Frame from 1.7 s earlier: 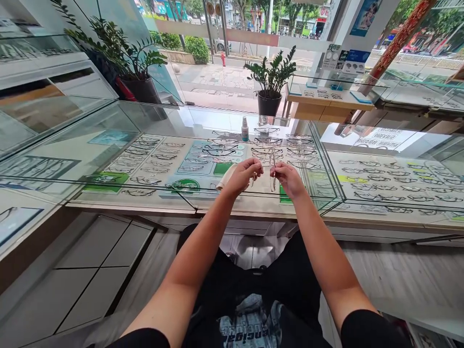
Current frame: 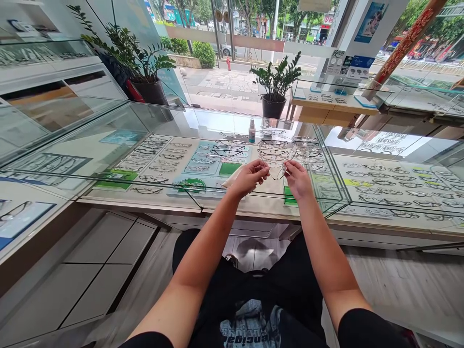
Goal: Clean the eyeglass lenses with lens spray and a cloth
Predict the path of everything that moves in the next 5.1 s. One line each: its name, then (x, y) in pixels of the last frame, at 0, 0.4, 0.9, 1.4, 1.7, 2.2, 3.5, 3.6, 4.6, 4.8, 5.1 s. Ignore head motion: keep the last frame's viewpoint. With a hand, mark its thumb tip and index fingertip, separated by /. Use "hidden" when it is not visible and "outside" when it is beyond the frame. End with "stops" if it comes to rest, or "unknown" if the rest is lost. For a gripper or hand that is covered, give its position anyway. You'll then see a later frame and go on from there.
thin metal-rimmed eyeglasses: (278, 169) (281, 167) (368, 192) (401, 218) (376, 199) (293, 163) (264, 167) (264, 167) (288, 172) (290, 173) (284, 174)
small lens spray bottle: (252, 131) (252, 131) (252, 131) (251, 128) (265, 142) (248, 167) (253, 171) (253, 172) (230, 162) (191, 151) (180, 150)
left hand: (273, 169)/(267, 170) (271, 165)/(265, 168) (254, 126)/(247, 118) (252, 129)/(252, 124) (268, 132)/(267, 132) (243, 142)/(249, 169) (258, 158)/(260, 171) (260, 158)/(260, 172) (238, 161)/(234, 159) (203, 150)/(195, 148) (191, 151)/(184, 149)
right hand: (286, 163)/(288, 163) (296, 163)/(297, 162) (371, 197)/(370, 196) (401, 224)/(402, 222) (371, 211)/(374, 207) (290, 167)/(289, 169) (266, 167)/(267, 171) (267, 167)/(267, 170) (293, 170)/(292, 169) (297, 174)/(295, 172) (288, 177)/(287, 176)

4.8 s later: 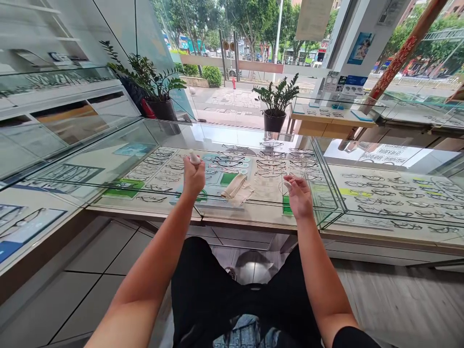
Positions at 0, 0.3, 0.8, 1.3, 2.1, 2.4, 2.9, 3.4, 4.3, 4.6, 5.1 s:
thin metal-rimmed eyeglasses: (287, 182) (281, 182) (281, 183) (280, 184) (281, 183) (282, 160) (281, 119) (275, 127) stops
small lens spray bottle: (196, 161) (186, 161) stops
beige cleaning cloth: (237, 189) (237, 189) (237, 189) (239, 190) (235, 192) (246, 161) (271, 130) (269, 130) (269, 139) (268, 138) (265, 138)
left hand: (207, 161)/(200, 159) (196, 162)/(190, 160) (193, 168)/(178, 160) (242, 186)/(235, 187) (231, 176)/(227, 177) (243, 150)/(238, 150) (271, 124)/(263, 126) (271, 132)/(261, 139) (273, 134)/(268, 138) (275, 136)/(273, 144) (275, 137)/(273, 144)
right hand: (293, 182)/(292, 181) (285, 185)/(284, 184) (284, 185)/(282, 183) (283, 185)/(281, 183) (284, 184)/(283, 183) (287, 163)/(287, 163) (280, 116)/(278, 119) (274, 127)/(275, 131) stops

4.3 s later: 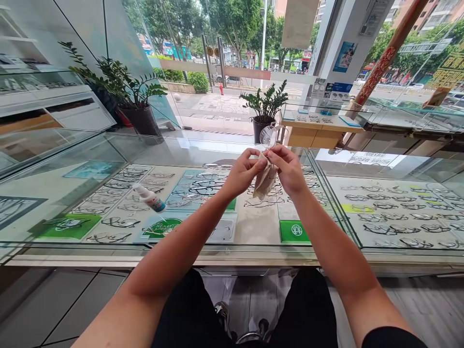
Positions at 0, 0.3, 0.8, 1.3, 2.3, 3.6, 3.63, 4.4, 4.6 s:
beige cleaning cloth: (265, 178) (264, 176) (260, 173) (261, 171) (259, 173) (263, 171) (263, 172) (259, 169) (255, 177)
left hand: (269, 159)/(261, 160) (271, 161)/(268, 167) (271, 162)/(267, 167) (271, 165)/(273, 167) (275, 170)/(273, 167) (269, 160)/(264, 172) (270, 161)/(264, 173) (274, 167)/(270, 165) (270, 159)/(267, 164)

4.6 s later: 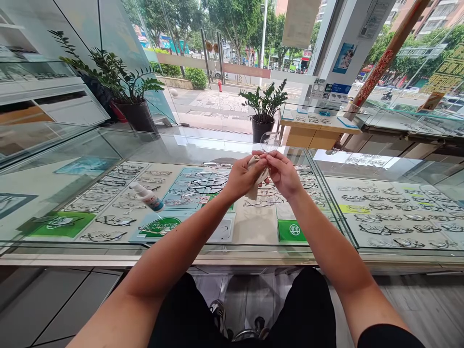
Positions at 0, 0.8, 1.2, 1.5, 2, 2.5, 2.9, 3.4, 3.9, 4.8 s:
thin metal-rimmed eyeglasses: (266, 154) (267, 152) (264, 153) (266, 152) (265, 154) (270, 150) (259, 159) (257, 161) stops
beige cleaning cloth: (256, 178) (259, 175) (255, 177) (263, 175) (257, 180) (251, 164) (252, 164) (250, 164) (252, 162) (250, 166)
left hand: (271, 160)/(267, 165) (274, 171)/(271, 168) (267, 156)/(265, 169) (273, 168)/(272, 169) (266, 157)/(266, 169) (243, 137)/(250, 152) (249, 139)/(258, 157) (251, 145)/(254, 160) (257, 153)/(257, 156) (254, 148)/(254, 160)
right hand: (266, 156)/(263, 160) (269, 152)/(268, 158) (265, 156)/(266, 161) (269, 152)/(269, 157) (264, 155)/(264, 161) (275, 151)/(274, 156) (263, 164)/(262, 168) (261, 165)/(261, 170) (263, 162)/(263, 168) (260, 165)/(259, 171)

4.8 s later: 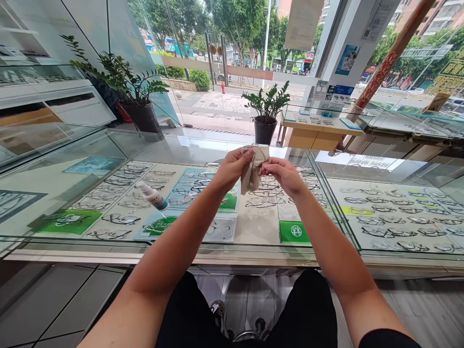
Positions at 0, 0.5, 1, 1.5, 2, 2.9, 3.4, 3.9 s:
left hand: (257, 149)/(256, 161) (266, 157)/(257, 160) (257, 150)/(256, 160) (268, 160)/(259, 160) (259, 154)/(258, 160) (262, 159)/(261, 159) (263, 152)/(256, 163) (246, 137)/(250, 149)
right hand: (262, 166)/(262, 172) (258, 170)/(257, 173) (263, 166)/(262, 170) (260, 170)/(258, 171) (265, 166)/(262, 170) (267, 165)/(266, 169) (258, 172)/(257, 174) (274, 157)/(274, 162)

